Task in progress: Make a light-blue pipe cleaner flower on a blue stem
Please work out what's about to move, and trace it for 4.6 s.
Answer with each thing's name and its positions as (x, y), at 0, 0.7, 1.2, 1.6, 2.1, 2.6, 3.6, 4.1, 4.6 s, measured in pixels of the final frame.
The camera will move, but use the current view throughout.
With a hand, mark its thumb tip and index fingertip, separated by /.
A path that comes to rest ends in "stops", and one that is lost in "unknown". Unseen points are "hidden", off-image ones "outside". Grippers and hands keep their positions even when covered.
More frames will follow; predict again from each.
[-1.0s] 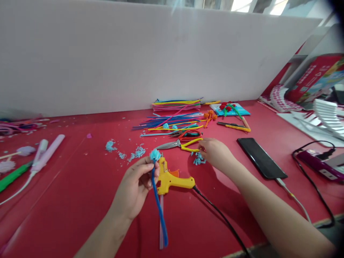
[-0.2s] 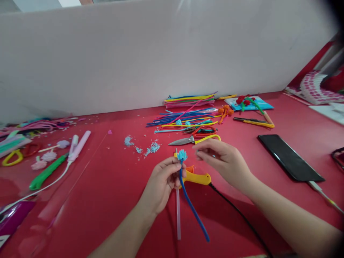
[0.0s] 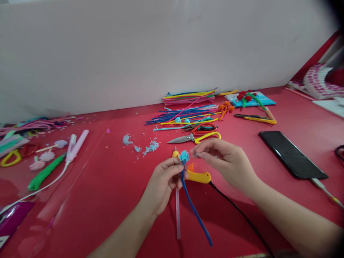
light-blue pipe cleaner flower on a blue stem: (184, 185) (187, 189) (187, 189) (187, 188) (187, 185) (186, 185) (186, 182) (190, 179) (186, 191)
small light-blue pipe cleaner petal: (195, 153) (192, 160) (189, 161) hidden hidden hidden hidden hidden hidden
left hand: (184, 166)/(186, 168) (189, 169)/(192, 173) (189, 170)/(190, 174) (189, 170)/(188, 172) (189, 170)/(188, 172) (187, 169)/(185, 172) (183, 172)/(188, 174) (182, 181)/(190, 180) (187, 175)/(187, 176)
right hand: (200, 155)/(197, 155) (195, 157)/(194, 159) (193, 158)/(191, 160) (194, 160)/(191, 158) (195, 161)/(193, 161) (196, 160)/(192, 159) (203, 167)/(201, 164) (202, 181)/(198, 184) (199, 170)/(196, 166)

